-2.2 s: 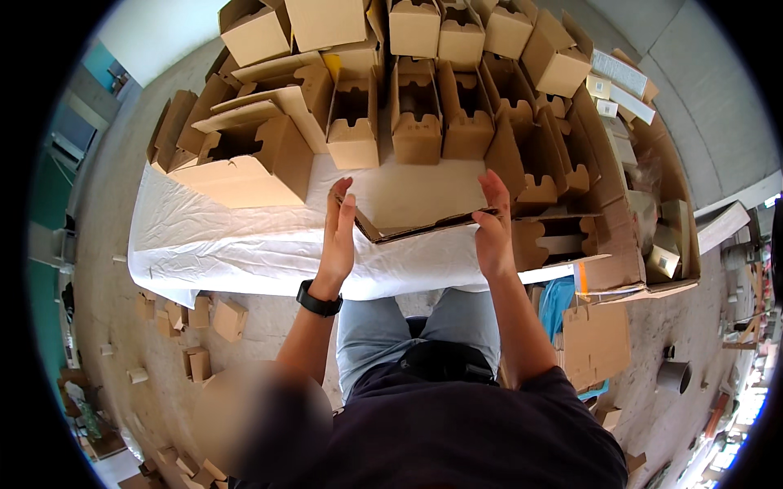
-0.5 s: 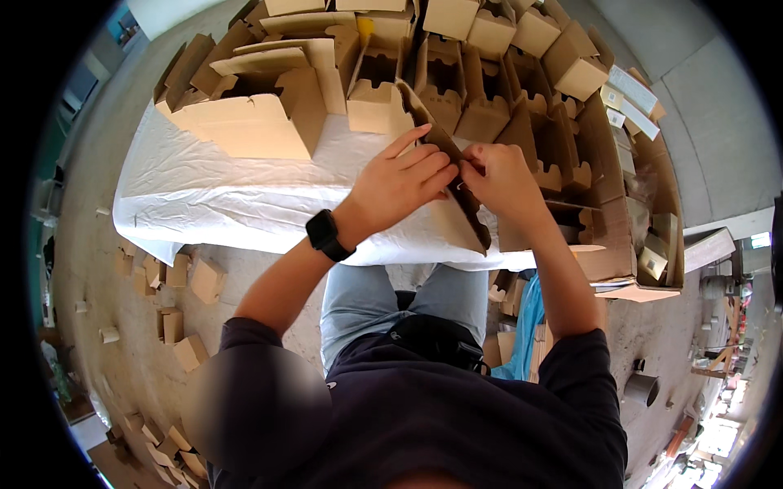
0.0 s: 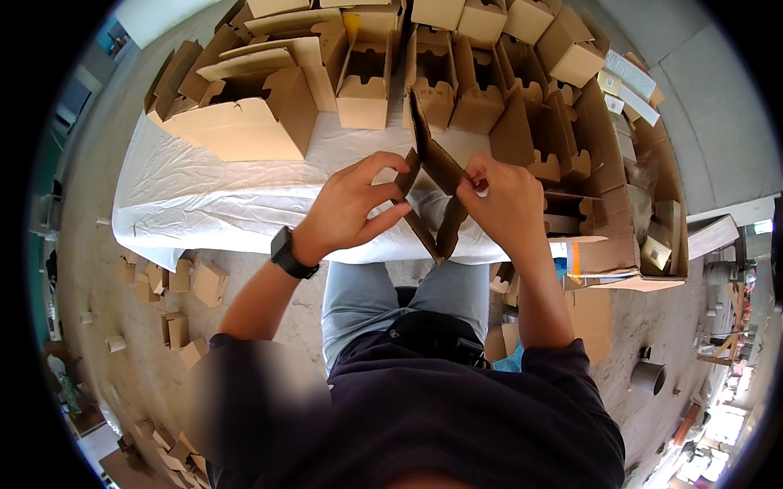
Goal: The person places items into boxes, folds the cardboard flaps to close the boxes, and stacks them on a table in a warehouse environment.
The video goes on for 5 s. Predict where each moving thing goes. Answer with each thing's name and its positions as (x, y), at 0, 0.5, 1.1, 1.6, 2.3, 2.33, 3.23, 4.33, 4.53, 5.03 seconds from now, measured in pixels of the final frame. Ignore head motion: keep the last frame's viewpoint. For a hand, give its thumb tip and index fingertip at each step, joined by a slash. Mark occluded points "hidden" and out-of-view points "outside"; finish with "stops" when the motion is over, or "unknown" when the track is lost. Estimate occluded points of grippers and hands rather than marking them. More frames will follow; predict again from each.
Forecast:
brown folding cardboard box: (432, 196) (441, 171) (424, 173) (406, 189) (403, 172) (403, 173) (391, 183) (414, 189) stops
left hand: (400, 212)/(395, 194) (420, 160)/(412, 157) (340, 178)/(348, 150) (330, 224)/(354, 196) (336, 161)/(359, 130) (337, 161)/(360, 130) (352, 203)/(347, 156) (403, 199)/(410, 168) (399, 190)/(404, 162) (402, 200)/(405, 165)
right hand: (469, 179)/(476, 179) (447, 133)/(455, 132) (506, 173)/(497, 147) (485, 222)/(472, 199) (475, 151)/(461, 127) (473, 151)/(459, 126) (425, 165)/(434, 130) (413, 170)/(428, 127) (427, 165)/(433, 134) (435, 232)/(421, 169)

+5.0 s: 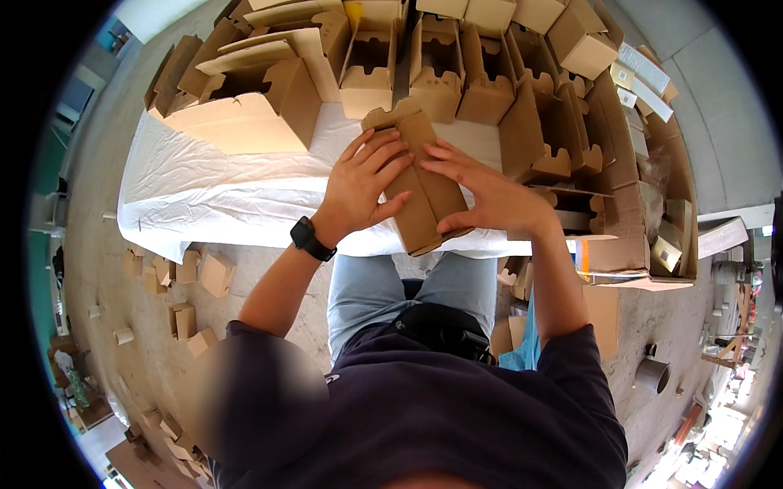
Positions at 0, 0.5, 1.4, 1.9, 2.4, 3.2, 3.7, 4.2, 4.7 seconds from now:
brown folding cardboard box: (417, 181) (396, 167) (392, 161) (410, 161) (405, 165) (408, 154) (409, 152) stops
left hand: (407, 193)/(409, 158) (413, 180)/(377, 150) (413, 203)/(396, 201) (420, 201)/(400, 192) (414, 206)/(397, 199) (407, 214)/(404, 200) (444, 239)/(459, 183) (446, 214)/(427, 190) (435, 177)/(413, 165)
right hand: (440, 228)/(426, 162) (459, 203)/(466, 147) (459, 179)/(460, 154) (474, 167)/(458, 131) (471, 179)/(454, 159) (452, 150)/(471, 141) (467, 153)/(459, 135) (444, 156)/(472, 135) (498, 142)/(469, 139)

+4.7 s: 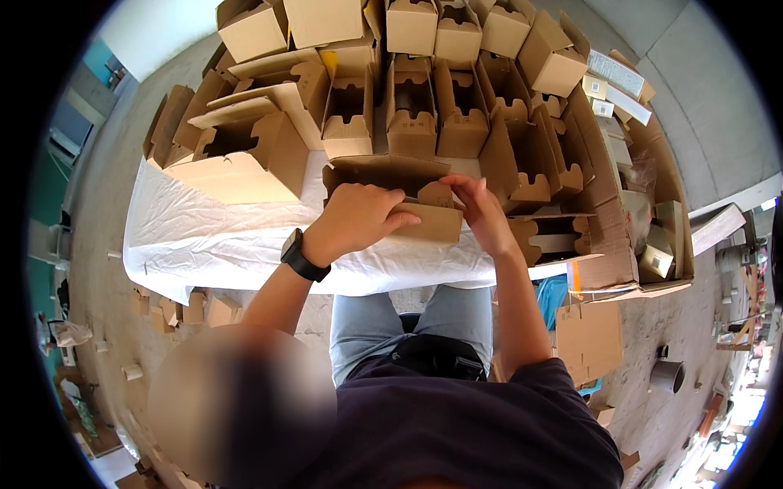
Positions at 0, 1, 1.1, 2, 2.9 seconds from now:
left hand: (414, 221)/(394, 210) (416, 217)/(415, 204) (416, 211)/(412, 195) (386, 229)/(384, 213) (367, 228)/(356, 184)
right hand: (472, 180)/(445, 179) (439, 204)/(448, 179) (435, 206)/(450, 178) (422, 211)/(412, 191) (413, 220)/(419, 156)

